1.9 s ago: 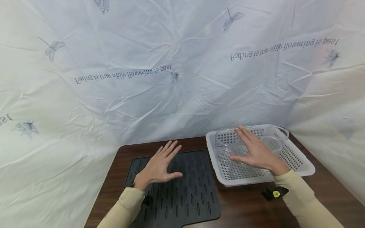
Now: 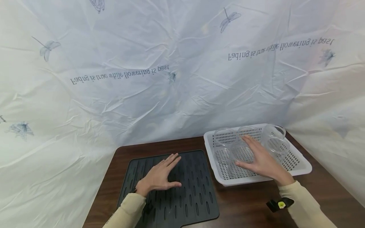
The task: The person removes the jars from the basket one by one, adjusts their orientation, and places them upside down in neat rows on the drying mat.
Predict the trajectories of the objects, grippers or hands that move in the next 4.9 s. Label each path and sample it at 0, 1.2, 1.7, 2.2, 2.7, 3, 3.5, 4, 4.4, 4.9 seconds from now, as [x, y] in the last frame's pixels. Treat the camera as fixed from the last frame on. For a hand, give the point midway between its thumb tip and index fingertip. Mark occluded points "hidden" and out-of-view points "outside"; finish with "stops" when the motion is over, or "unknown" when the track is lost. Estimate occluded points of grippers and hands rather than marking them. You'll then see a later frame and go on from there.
left hand: [181, 172] [182, 179] [182, 180] unknown
right hand: [241, 151] [247, 155] [248, 156] [248, 159] [248, 158] [248, 158] [247, 158] [248, 155] [247, 154] [246, 152]

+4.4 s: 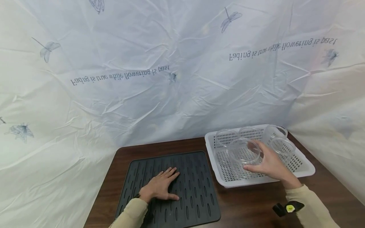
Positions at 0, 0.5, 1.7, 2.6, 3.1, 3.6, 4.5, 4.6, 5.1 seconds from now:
clear plastic jar: [241, 160] [241, 158] [233, 154] [228, 151] [225, 150] [222, 150] [218, 152] [217, 153] [212, 154]
right hand: [248, 155] [247, 153] [239, 149] [231, 147] [225, 147] [220, 149] [212, 153] [211, 155] [205, 156]

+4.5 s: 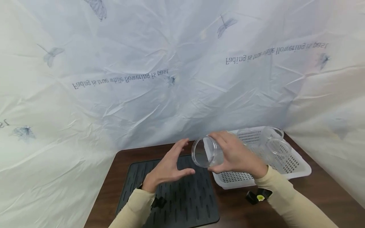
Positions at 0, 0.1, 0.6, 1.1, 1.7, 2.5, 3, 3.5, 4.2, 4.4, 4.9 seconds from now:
clear plastic jar: [216, 152] [215, 153] [210, 153] [206, 154] stops
right hand: [210, 153] [209, 155] [203, 156] [199, 157] [196, 157] [204, 155] [214, 146] [221, 145] [222, 146] stops

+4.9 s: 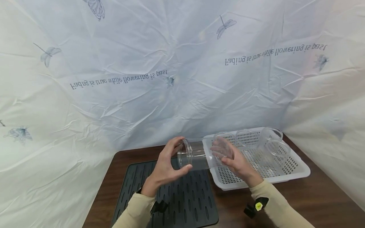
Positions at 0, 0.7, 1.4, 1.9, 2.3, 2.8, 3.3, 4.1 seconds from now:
clear plastic jar: [205, 154] [206, 154] [209, 153] [210, 151] [210, 150] [208, 148] [206, 146] [199, 140]
left hand: [189, 152] [189, 151] [191, 153] [191, 153] [189, 154] [184, 157] [177, 167] [174, 184]
right hand: [219, 148] [219, 148] [224, 145] [224, 143] [224, 141] [224, 138] [222, 132] [211, 128]

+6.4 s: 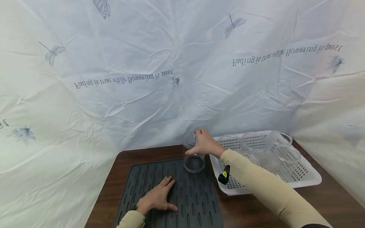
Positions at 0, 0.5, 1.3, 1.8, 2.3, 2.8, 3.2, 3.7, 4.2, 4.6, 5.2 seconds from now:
right hand: [191, 142] [191, 144] [191, 145] [191, 147] [190, 147] [190, 146] [192, 140] [203, 135] [229, 131] [253, 132] [274, 134]

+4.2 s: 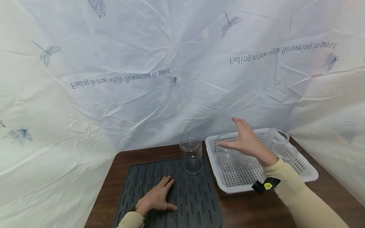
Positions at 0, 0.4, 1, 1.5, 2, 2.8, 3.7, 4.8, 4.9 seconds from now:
clear plastic jar: [278, 160] [278, 160] [278, 160] [278, 160] [278, 160] [278, 160] [279, 162] [286, 157] [286, 157]
right hand: [228, 130] [251, 131] [272, 132] [278, 138] [282, 141] [290, 149] [285, 157] [290, 152] [290, 150]

